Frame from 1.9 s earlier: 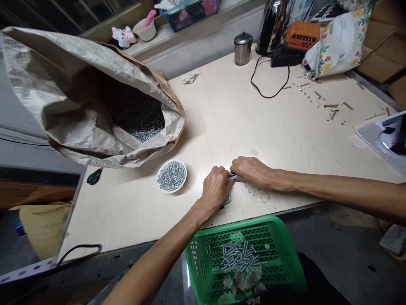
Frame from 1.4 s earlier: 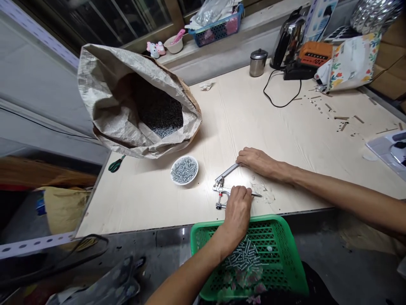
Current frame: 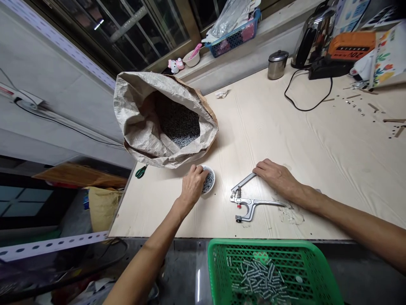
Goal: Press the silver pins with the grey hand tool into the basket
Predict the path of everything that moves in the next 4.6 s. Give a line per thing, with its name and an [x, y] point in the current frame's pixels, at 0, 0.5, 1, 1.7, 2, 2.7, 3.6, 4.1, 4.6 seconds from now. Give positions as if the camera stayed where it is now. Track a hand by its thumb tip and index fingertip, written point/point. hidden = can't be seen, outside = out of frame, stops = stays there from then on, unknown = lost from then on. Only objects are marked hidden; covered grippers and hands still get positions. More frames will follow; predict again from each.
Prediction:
grey hand press tool: [245, 198] [244, 198] [245, 201] [245, 201] [248, 198] [249, 199] [247, 200] [255, 194] [254, 196]
silver pin: hidden [199, 177] [216, 181] [217, 199] [239, 208] [240, 211] [240, 215] hidden hidden
left hand: [205, 175]/[209, 174] [204, 171]/[206, 170] [218, 180]/[215, 182] [220, 197]/[218, 200] [239, 206]/[239, 212] [242, 211]/[234, 220] [242, 213]/[236, 223] [247, 199]/[250, 182] [255, 193]/[254, 194]
right hand: [265, 171]/[258, 177] [266, 171]/[259, 176] [224, 178]/[213, 174] [217, 179]/[217, 184] [263, 205]/[262, 203] [264, 199]/[265, 205] [264, 204]/[255, 185] [257, 205]/[252, 185] [257, 193]/[264, 192]

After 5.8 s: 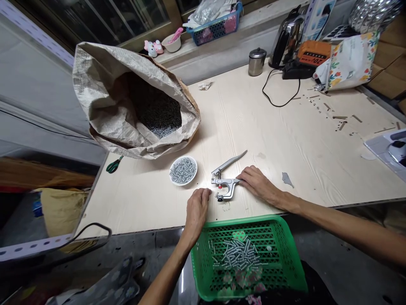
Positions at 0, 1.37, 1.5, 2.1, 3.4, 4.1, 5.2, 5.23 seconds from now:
left hand: [209, 189]/[212, 194] [185, 172]/[189, 173] [185, 170]/[188, 174] [181, 170]/[186, 173] [227, 191]/[218, 200] [227, 195]/[218, 203] [235, 183]/[233, 174] [235, 183]/[233, 175]
right hand: [238, 181]/[236, 182] [238, 177]/[237, 178] [238, 177]/[237, 178] [239, 176]/[237, 179] [241, 180]/[238, 185] [238, 189]/[227, 164] [239, 182]/[237, 173] [239, 181]/[238, 175]

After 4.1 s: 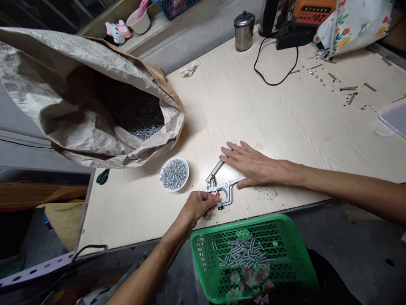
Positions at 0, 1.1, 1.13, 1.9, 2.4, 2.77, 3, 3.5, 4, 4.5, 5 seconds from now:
grey hand press tool: [223, 183] [231, 177] [231, 177] [221, 185] [225, 172] [230, 154] [228, 163] [225, 168] [224, 170] [224, 177] [223, 179]
silver pin: hidden hidden hidden hidden hidden hidden hidden hidden hidden [210, 187] [218, 195]
left hand: [225, 197]/[216, 206] [233, 182]/[230, 172] [233, 181]/[230, 173] [194, 195]/[196, 197] [209, 189]/[213, 192] [228, 187]/[232, 187] [236, 238]/[239, 229] [163, 171]/[167, 172] [162, 172]/[167, 174] [214, 188]/[212, 189] [221, 190]/[218, 195]
right hand: [236, 187]/[221, 162] [237, 180]/[234, 170] [237, 178]/[235, 172] [234, 182]/[236, 184] [239, 171]/[238, 173] [246, 157]/[246, 158] [243, 166]/[241, 167] [239, 170]/[238, 171] [238, 170]/[238, 172] [238, 174]/[238, 177] [238, 175]/[240, 179]

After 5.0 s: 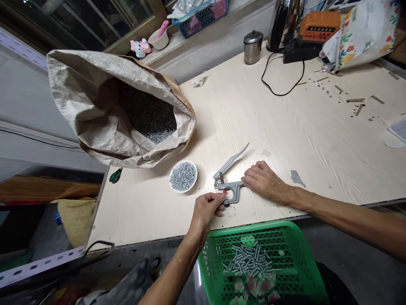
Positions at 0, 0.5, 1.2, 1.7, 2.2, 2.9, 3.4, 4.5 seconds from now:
left hand: [228, 193]/[224, 198] [231, 199]/[226, 202] [231, 196]/[226, 205] [234, 202]/[233, 204] [229, 197]/[228, 203] [233, 196]/[225, 208] [233, 198]/[226, 208] [241, 183]/[237, 179]
right hand: [245, 179]/[246, 183] [242, 183]/[245, 184] [234, 162]/[231, 164] [240, 162]/[233, 162] [230, 161]/[231, 160] [242, 182]/[241, 185] [242, 188]/[227, 167] [244, 178]/[244, 176]

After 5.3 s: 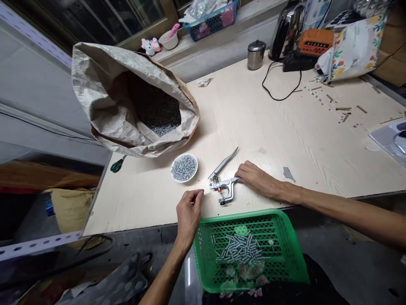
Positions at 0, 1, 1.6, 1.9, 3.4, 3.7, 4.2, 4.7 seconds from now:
grey hand press tool: [224, 181] [227, 174] [226, 174] [226, 176] [227, 180] [226, 180] [227, 179] [236, 176]
silver pin: hidden hidden [182, 160] [217, 186] [223, 192] [223, 193] [222, 194] hidden
left hand: [201, 193]/[204, 193] [179, 159]/[180, 156] [185, 162]/[187, 163] [218, 183]/[217, 189] [227, 191]/[221, 196] [227, 191]/[222, 196] [224, 190]/[220, 199] [238, 179]/[238, 168]
right hand: [237, 179]/[237, 181] [241, 173]/[237, 176] [240, 173]/[238, 177] [240, 173]/[238, 177] [240, 178]/[240, 179] [240, 182]/[229, 161] [242, 180]/[238, 168] [239, 180]/[239, 172]

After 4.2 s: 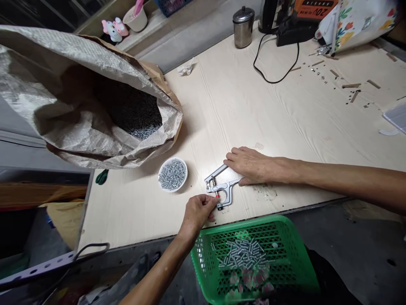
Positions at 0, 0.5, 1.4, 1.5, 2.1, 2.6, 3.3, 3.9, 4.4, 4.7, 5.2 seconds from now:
grey hand press tool: [222, 184] [232, 179] [217, 188] [219, 179] [221, 179] [220, 177] [220, 179] stops
left hand: [219, 197]/[216, 206] [234, 182]/[233, 169] [200, 205]/[204, 209] [210, 204]/[211, 206] [178, 193]/[182, 185] [169, 165]/[174, 164] [216, 190]/[214, 195] [219, 191]/[217, 197] [222, 193]/[216, 200] [223, 193]/[216, 200] [219, 194]/[216, 203]
right hand: [239, 182]/[233, 170] [236, 182]/[235, 174] [232, 184]/[231, 185] [234, 177]/[232, 179] [234, 177]/[233, 178] [234, 176]/[232, 178] [236, 175]/[235, 179] [236, 175]/[236, 180] [225, 157]/[221, 160] [230, 184]/[223, 159] [236, 179]/[232, 166]

